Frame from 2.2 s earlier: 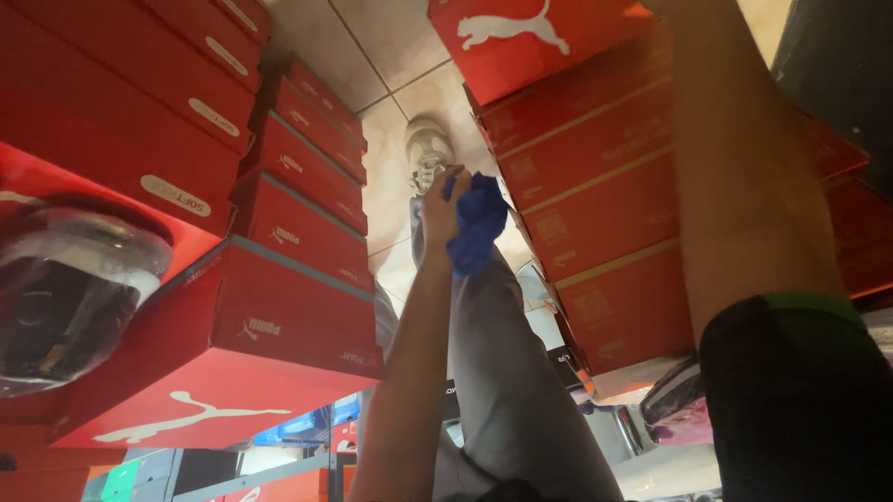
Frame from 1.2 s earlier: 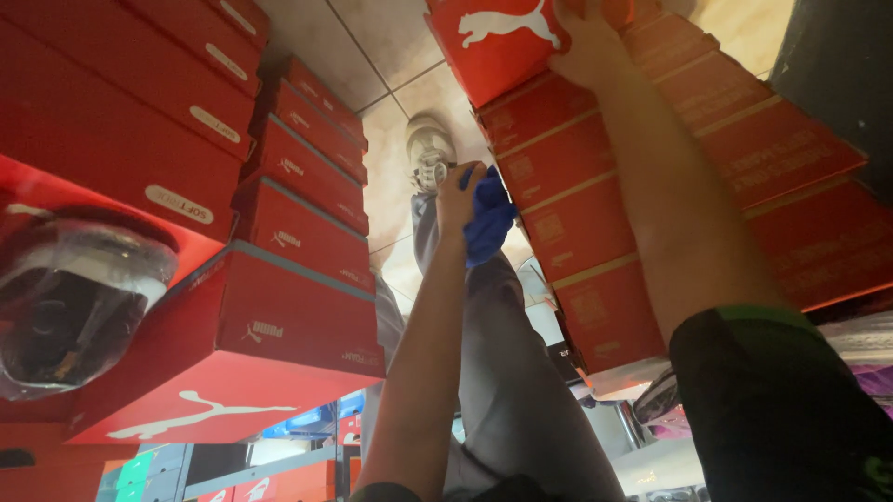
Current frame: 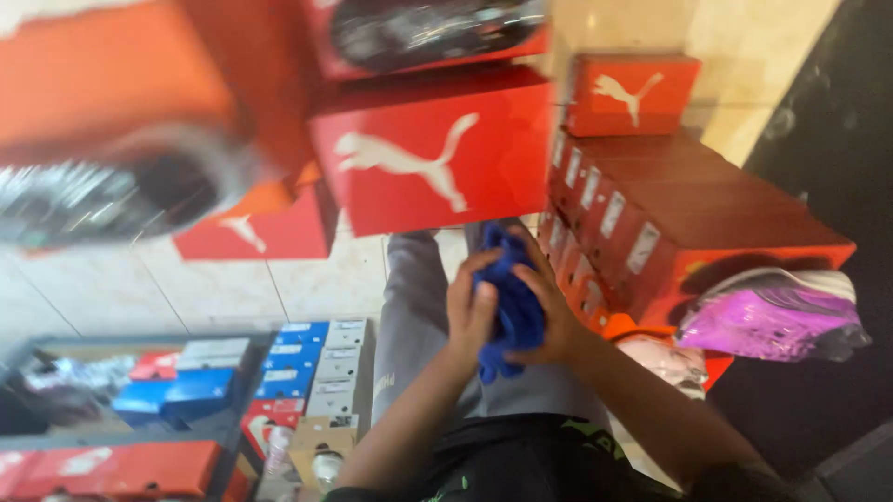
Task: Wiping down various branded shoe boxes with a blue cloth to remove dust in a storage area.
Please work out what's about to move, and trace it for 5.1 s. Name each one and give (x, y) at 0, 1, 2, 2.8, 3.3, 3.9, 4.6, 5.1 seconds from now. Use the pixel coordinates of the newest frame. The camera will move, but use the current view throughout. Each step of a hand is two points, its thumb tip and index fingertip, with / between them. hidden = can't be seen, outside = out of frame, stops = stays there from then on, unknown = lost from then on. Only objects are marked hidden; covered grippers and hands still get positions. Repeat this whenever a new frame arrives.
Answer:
blue cloth: (511, 307) (326, 256) (533, 237) (333, 168) (375, 159) (385, 140) (351, 162) (340, 141)
red Puma shoe box: (254, 227) (196, 245) (383, 206) (399, 188) (399, 189) (403, 177) (401, 176) (352, 196)
left hand: (477, 288)/(492, 255) (184, 243)/(165, 235) (315, 220)/(290, 194) (318, 203)/(314, 180) (321, 200)/(309, 174) (301, 197)/(281, 167) (323, 200)/(297, 171) (315, 199)/(287, 172)
right hand: (504, 356)/(511, 267) (306, 244)/(300, 230) (509, 215)/(508, 177) (337, 211)/(299, 161) (385, 186)/(346, 155) (374, 177)/(365, 118) (356, 212)/(327, 168) (316, 165)/(327, 105)

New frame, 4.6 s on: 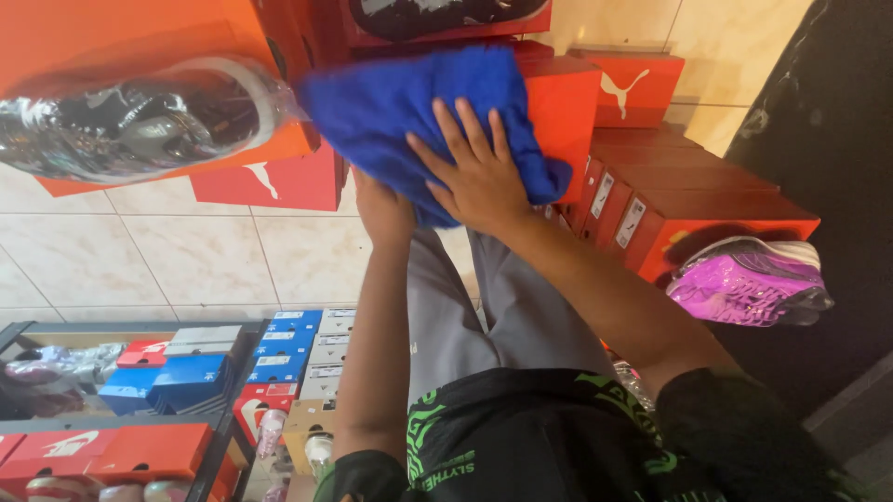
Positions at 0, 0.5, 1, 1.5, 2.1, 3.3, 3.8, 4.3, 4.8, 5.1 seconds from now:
blue cloth: (433, 125) (423, 106) (500, 101) (528, 99) (487, 101) (440, 155) (415, 152) (418, 139) (478, 103) (552, 90)
red Puma shoe box: (481, 139) (451, 152) (468, 146) (476, 145) (471, 141) (479, 144) (470, 143) (470, 139) (471, 114) (463, 120)
left hand: (393, 166)/(368, 138) (390, 162)/(360, 138) (388, 159)/(357, 131) (391, 156)/(359, 131) (380, 154)/(349, 131) (375, 160)/(370, 134) (371, 171)/(367, 139) (367, 159)/(357, 132) (364, 138)/(340, 111) (391, 124)/(345, 102)
right hand: (429, 176)/(412, 130) (403, 126)/(407, 72) (484, 108)/(481, 61) (521, 100)/(518, 63) (472, 104)/(472, 63) (425, 196)/(421, 145) (412, 190)/(406, 137) (409, 186)/(409, 132) (449, 149)/(450, 96) (529, 136)/(575, 83)

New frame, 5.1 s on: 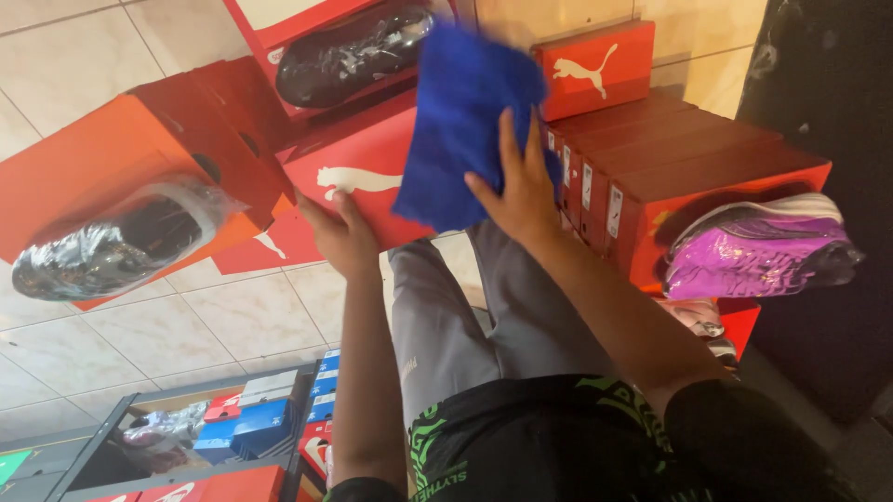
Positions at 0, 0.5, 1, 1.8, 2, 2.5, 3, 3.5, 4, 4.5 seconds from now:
blue cloth: (472, 125) (478, 161) (477, 143) (470, 142) (423, 162) (333, 218) (360, 221) (365, 249) (366, 253) (432, 93)
red Puma shoe box: (398, 174) (390, 165) (390, 166) (386, 179) (401, 181) (387, 199) (389, 195) (394, 191) (395, 184) (437, 157)
left hand: (337, 194)/(290, 186) (333, 191)/(286, 189) (332, 187)/(291, 187) (337, 195)/(295, 191) (338, 210)/(306, 196) (401, 270)/(377, 249) (355, 231)/(325, 215) (361, 269)/(360, 251) (356, 278)/(373, 268) (466, 129)/(411, 73)
right hand: (463, 173)/(492, 112) (491, 165)/(504, 126) (485, 142)/(499, 108) (465, 185)/(489, 140) (407, 208)/(402, 160) (391, 241)/(357, 198) (407, 155)/(418, 87) (409, 152)/(427, 96) (480, 172)/(477, 131) (629, 138)/(554, 96)

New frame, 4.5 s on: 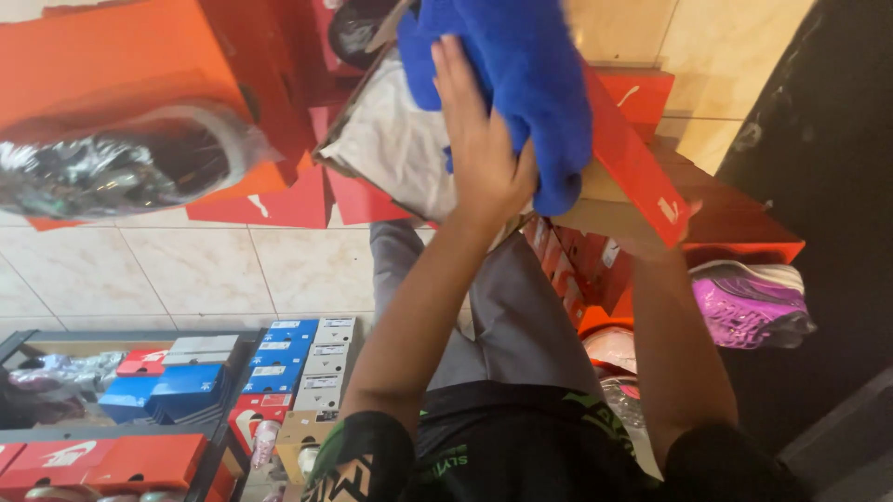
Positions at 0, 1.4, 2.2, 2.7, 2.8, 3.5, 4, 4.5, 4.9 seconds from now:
blue cloth: (513, 84) (601, 84) (598, 75) (601, 104) (596, 86) (516, 22) (572, 68) (586, 89) (481, 59)
red Puma shoe box: (481, 146) (506, 88) (507, 68) (509, 81) (506, 78) (511, 100) (499, 95) (500, 90) (491, 110)
left hand: (535, 126)/(499, 59) (623, 137)/(640, 52) (609, 133)/(639, 68) (607, 162)/(648, 104) (599, 144)/(637, 76) (557, 74)/outside (579, 116)/(607, 40) (593, 142)/(632, 87) (525, 113)/(540, 54)
right hand: (668, 177)/(606, 121) (688, 103)/(649, 65) (674, 117)/(644, 69) (660, 121)/(636, 65) (660, 124)/(637, 66) (647, 137)/(635, 66) (632, 148)/(629, 66) (607, 148)/(614, 56) (580, 165)/(591, 65)

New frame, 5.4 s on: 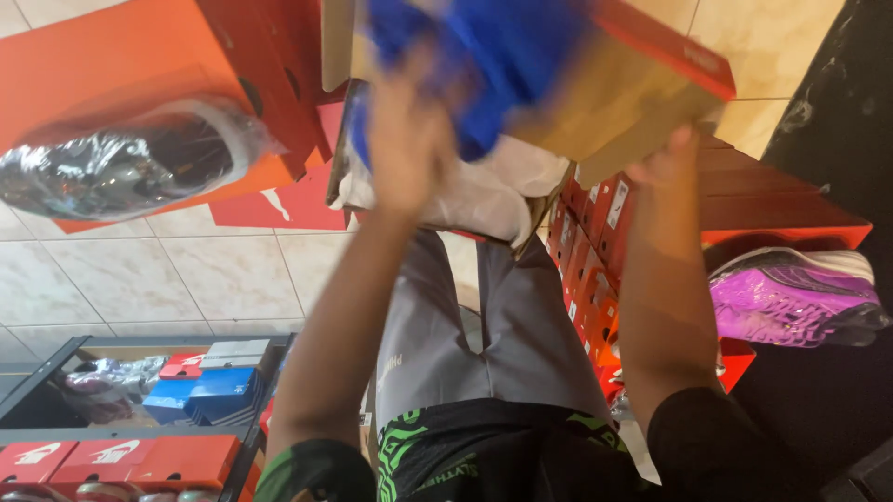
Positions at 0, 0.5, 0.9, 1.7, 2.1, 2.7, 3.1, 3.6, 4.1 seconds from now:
blue cloth: (467, 63) (331, 349) (356, 266) (685, 215) (661, 113) (628, 127) (632, 120) (646, 105) (716, 93)
red Puma shoe box: (488, 132) (439, 182) (455, 188) (823, 125) (753, 36) (691, 67) (689, 69) (695, 61) (701, 69)
left hand: (449, 116)/(460, 91) (393, 323)/(370, 325) (368, 220)/(336, 182) (700, 156)/(656, 177) (667, 53)/(641, 65) (627, 76)/(615, 91) (638, 75)/(626, 89) (653, 59)/(632, 81) (671, 72)/(681, 81)
right hand: (587, 209)/(588, 88) (543, 253)/(563, 182) (505, 216)/(552, 180) outside (823, 23)/(826, 21) (742, 72)/(762, 56) (719, 81)/(766, 58) (717, 73)/(768, 65) (797, 91)/(793, 71)

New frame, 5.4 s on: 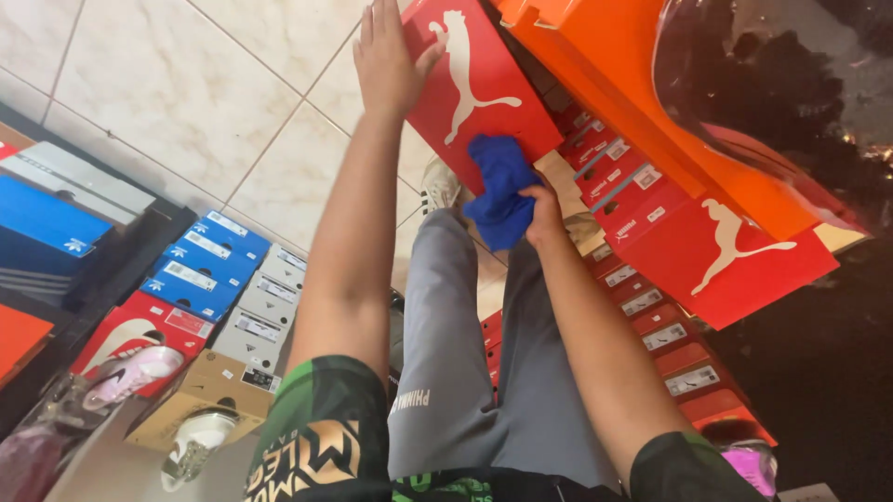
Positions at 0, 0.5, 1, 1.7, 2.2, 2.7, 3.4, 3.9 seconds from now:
blue cloth: (501, 191) (507, 211) (643, 362) outside outside outside outside outside
red Puma shoe box: (467, 86) (464, 141) (619, 337) (854, 231) outside outside outside outside
left hand: (443, 45)/outside (413, 122)/(378, 91) (538, 337)/(486, 296) (809, 189)/(781, 139) (834, 195)/(892, 137) (820, 195)/(878, 166) (860, 213)/(886, 174) (840, 200)/outside
right hand: (520, 195)/(522, 180) (525, 211)/(526, 193) (670, 364)/(663, 325) outside outside (863, 268)/outside outside (870, 294)/outside

